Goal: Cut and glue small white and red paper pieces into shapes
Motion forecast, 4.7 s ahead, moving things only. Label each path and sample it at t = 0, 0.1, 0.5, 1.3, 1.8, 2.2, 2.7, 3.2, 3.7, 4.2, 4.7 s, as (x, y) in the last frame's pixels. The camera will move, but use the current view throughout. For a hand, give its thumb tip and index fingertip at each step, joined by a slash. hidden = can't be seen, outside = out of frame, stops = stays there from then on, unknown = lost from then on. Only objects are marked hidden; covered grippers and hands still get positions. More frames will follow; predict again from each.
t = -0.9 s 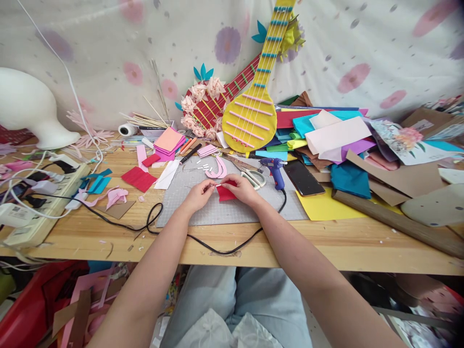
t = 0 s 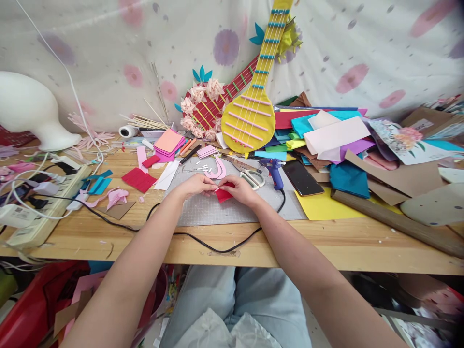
small red paper piece with white edge: (223, 194) (223, 194) (224, 195) (221, 172) (221, 172) (223, 172) (223, 171) (222, 171) (204, 168) (215, 172) (218, 172)
left hand: (220, 189)/(219, 190) (220, 190)/(220, 190) (220, 190)/(221, 191) (220, 179)/(216, 179) (219, 179)/(217, 177) (219, 178)/(213, 172) (218, 178)/(203, 176) (219, 178)/(206, 176) (207, 173)/(204, 173) (218, 178)/(214, 177) (216, 178)/(214, 176)
right hand: (221, 187)/(219, 187) (221, 187)/(219, 187) (221, 187)/(222, 182) (220, 180)/(224, 174) stops

